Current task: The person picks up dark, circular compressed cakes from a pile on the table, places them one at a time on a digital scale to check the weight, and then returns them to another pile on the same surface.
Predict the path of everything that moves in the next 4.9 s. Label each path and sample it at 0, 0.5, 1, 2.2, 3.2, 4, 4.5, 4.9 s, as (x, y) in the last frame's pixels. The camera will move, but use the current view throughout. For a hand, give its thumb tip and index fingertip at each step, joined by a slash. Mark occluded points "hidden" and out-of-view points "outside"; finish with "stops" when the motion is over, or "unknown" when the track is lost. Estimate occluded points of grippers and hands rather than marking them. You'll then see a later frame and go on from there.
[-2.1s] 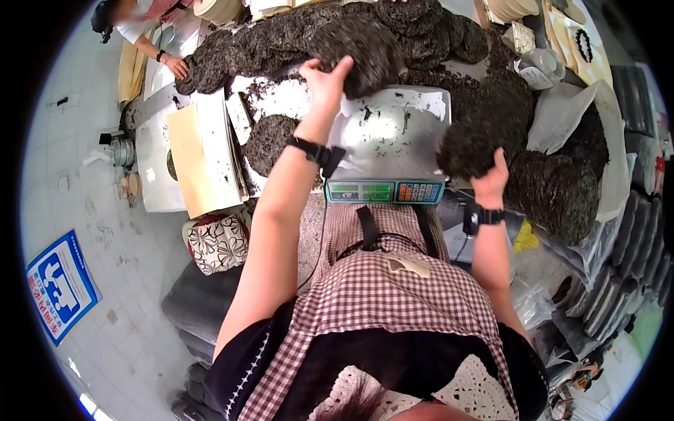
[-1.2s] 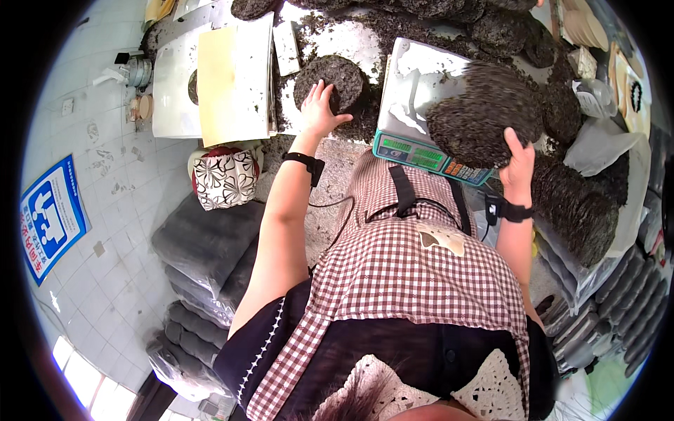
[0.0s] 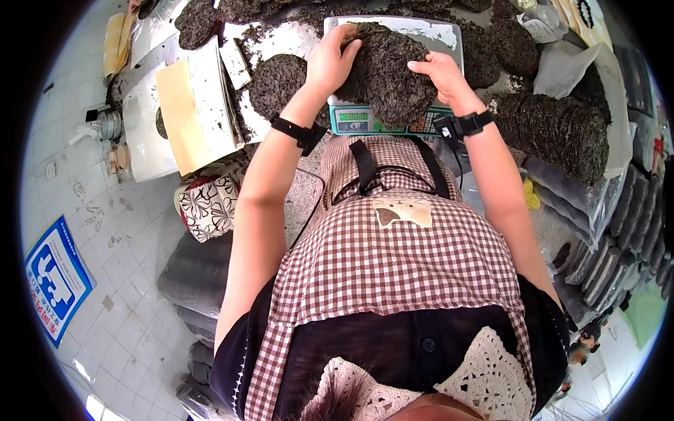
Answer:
dark crumbly compressed cake piece: (398, 79) (465, 73) (411, 56) (462, 69) (428, 69) (431, 71) (490, 107) (489, 105)
dark round compressed cake: (364, 61) (363, 61) (363, 61) (363, 61) (363, 61) (393, 48) outside hidden
dark round compressed cake: (280, 85) (280, 85) (280, 85) (280, 85) (280, 85) (280, 85) (289, 90) (293, 92)
left hand: (363, 45)/(356, 29) (362, 55)/(366, 35) (336, 64)/(302, 59) (380, 41)/(346, 15) (382, 26)/(385, 32) (395, 68)/(349, 40) outside (318, 119)/(285, 86)
right hand: (408, 63)/(410, 61) (487, 67)/(477, 58) (435, 51)/(425, 47) (482, 65)/(482, 53) (417, 75)/(420, 56) (430, 71)/(430, 59) (497, 96)/(490, 91) (495, 102)/(488, 93)

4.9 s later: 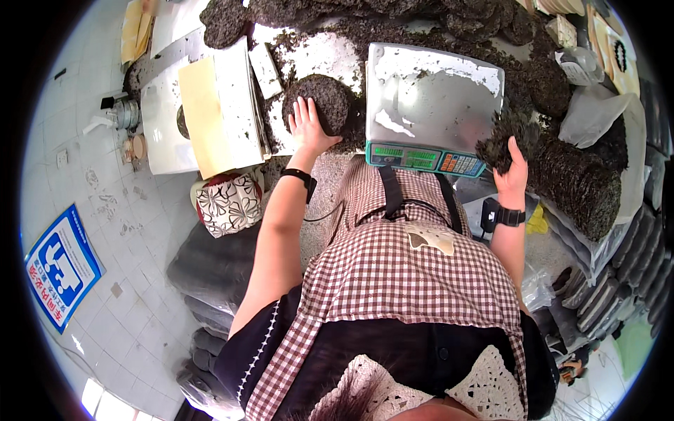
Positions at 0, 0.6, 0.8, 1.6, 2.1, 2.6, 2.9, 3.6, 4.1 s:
dark crumbly compressed cake piece: (505, 140) (513, 122) (522, 106) hidden hidden hidden hidden hidden hidden
dark round compressed cake: (316, 104) (307, 83) (408, 95) (416, 95) (379, 77) (233, 14) outside stops
dark round compressed cake: hidden hidden (327, 111) (327, 111) (327, 111) (327, 111) (327, 111) (298, 105) (395, 106)
left hand: (337, 132)/(307, 96) (283, 93)/(285, 85) (370, 78)/(362, 74) (352, 102)/(335, 97) (357, 89)/(343, 83) (246, 29)/(237, 51) (353, 114)/(321, 86) (293, 124)/(283, 111) (358, 99)/(344, 92)
right hand: (512, 139)/(506, 127) (514, 124)/(514, 116) (520, 112)/(526, 102) (484, 109)/(488, 90) (400, 89)/(408, 54) (517, 141)/(536, 119) (560, 153)/(571, 151) (533, 107)/(539, 95) (549, 115)/(549, 106)

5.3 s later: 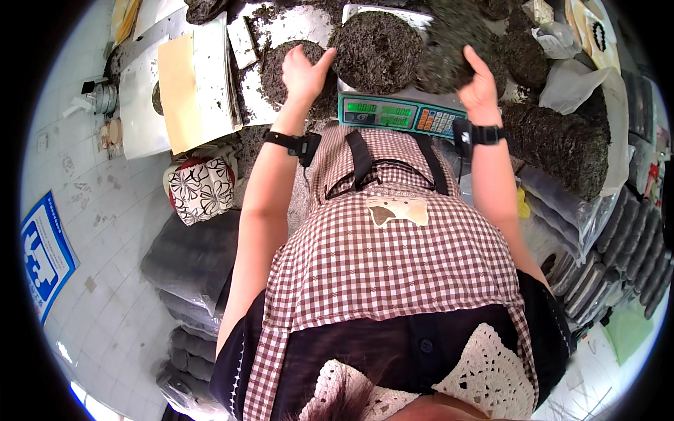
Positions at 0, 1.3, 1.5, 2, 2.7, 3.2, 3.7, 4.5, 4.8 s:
dark crumbly compressed cake piece: (455, 53) (494, 105) (474, 110) (498, 105) (495, 105) (506, 98) (490, 122) (409, 62) (405, 61)
dark round compressed cake: (293, 75) (293, 75) (293, 75) (302, 68) (260, 47) (392, 49) stops
left hand: (333, 52)/(296, 46) (331, 93)/(306, 58) (338, 110)/(318, 67) (324, 99)/(308, 69) (262, 74)/(254, 65) (376, 94)/(390, 74) (421, 65)/(419, 62) (327, 70)/(328, 58) (396, 62)/(404, 42)
right hand: (471, 50)/(462, 42) (507, 112)/(501, 99) (490, 118)/(487, 99) (498, 119)/(493, 102) (508, 120)/(500, 106) (514, 111)/(505, 99) (499, 139)/(501, 123) (424, 56)/(422, 44) (409, 63)/(418, 51)

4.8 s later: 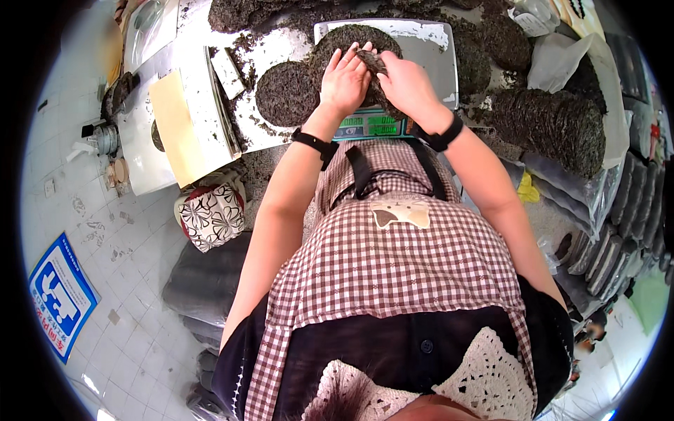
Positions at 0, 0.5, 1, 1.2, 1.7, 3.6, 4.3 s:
dark crumbly compressed cake piece: (379, 72) (486, 115) (397, 69) (389, 58) outside hidden hidden
dark round compressed cake: (356, 63) (356, 63) (356, 63) (365, 53) outside hidden hidden
dark round compressed cake: (286, 94) (286, 94) (286, 94) (286, 94) (286, 94) (355, 53) (368, 61)
small dark cake fragment: hidden hidden hidden hidden hidden (436, 20) (388, 48)
left hand: (370, 74)/(375, 52) (285, 66)/(275, 60) (354, 65)/(324, 43) (353, 68)/(320, 45) (320, 117)/(289, 89) (345, 34)/(336, 29) (361, 61)/(326, 49)
right hand: (383, 74)/(390, 59) (496, 101)/(492, 92) (407, 57)/(407, 52) (395, 43)/(397, 39) outside (441, 3)/outside (387, 48)/(385, 39)

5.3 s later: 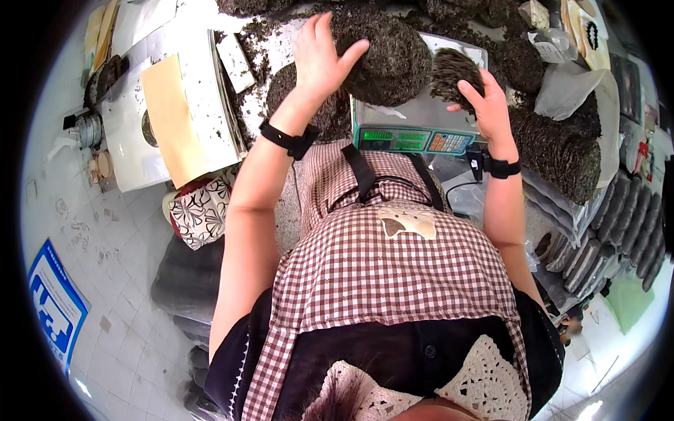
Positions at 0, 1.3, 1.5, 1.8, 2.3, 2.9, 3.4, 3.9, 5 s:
dark round compressed cake: (385, 61) (376, 56) (380, 56) (239, 12) (191, 20) hidden hidden hidden hidden
small dark cake fragment: (456, 77) (423, 86) (412, 70) (437, 71) (475, 103) (492, 99) hidden hidden hidden
dark round compressed cake: (300, 97) (300, 97) (300, 97) (300, 97) (300, 97) (334, 80) (379, 93) stops
left hand: (364, 43)/(327, 12) (362, 46)/(322, 33) (371, 61)/(331, 38) (230, 16)/(198, 45) (308, 78)/(282, 66) (294, 81)/(294, 73) (312, 71)/(293, 61) (297, 109)/(286, 94) (349, 86)/(340, 64)
right hand: (462, 81)/(457, 68) (417, 77)/(412, 73) (402, 64)/(400, 60) (444, 68)/(438, 64) (488, 102)/(476, 94) (489, 104)/(492, 89) (389, 110)/(393, 72) (472, 87)/(483, 72) (534, 85)/(533, 78)

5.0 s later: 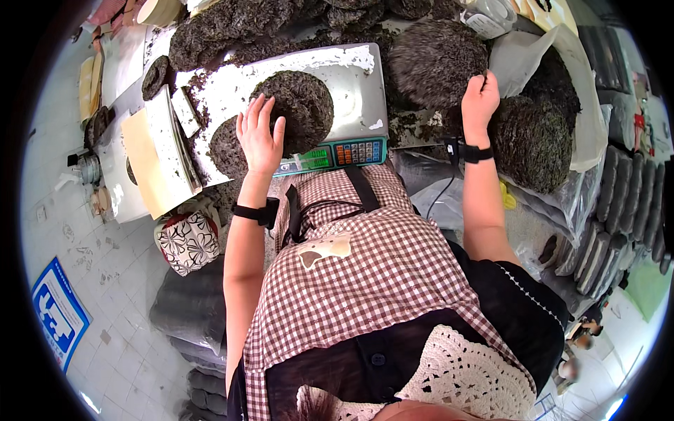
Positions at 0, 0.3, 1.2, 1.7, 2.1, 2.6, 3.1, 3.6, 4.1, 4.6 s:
dark round compressed cake: (293, 111) (293, 111) (293, 111) (292, 116) (211, 79) (154, 70) (165, 74) stops
dark crumbly compressed cake: (437, 63) (335, 86) (390, 79) (320, 78) (401, 70) (436, 114) (419, 99) (452, 94) (333, 88) (302, 92)
dark round compressed cake: (234, 147) (234, 147) (234, 147) (234, 147) (234, 147) (234, 147) (263, 136) (231, 101) (296, 101) (314, 92)
left hand: (282, 118)/(271, 99) (290, 70)/(285, 73) (241, 95)/(236, 95) (285, 112)/(267, 100) (212, 82)/(205, 89) (173, 82)/(153, 105) (306, 156)/(281, 120) (230, 132)/(228, 117) (298, 95)/(289, 81) (317, 103)/(314, 78)
right hand: (477, 75)/(476, 69) (364, 62)/(355, 60) (413, 86)/(408, 69) (342, 80)/(338, 70) (421, 74)/(403, 53) (458, 126)/(449, 107) (445, 111)/(446, 94) (472, 107)/(461, 95) (368, 73)/(355, 59) (311, 102)/(315, 92)

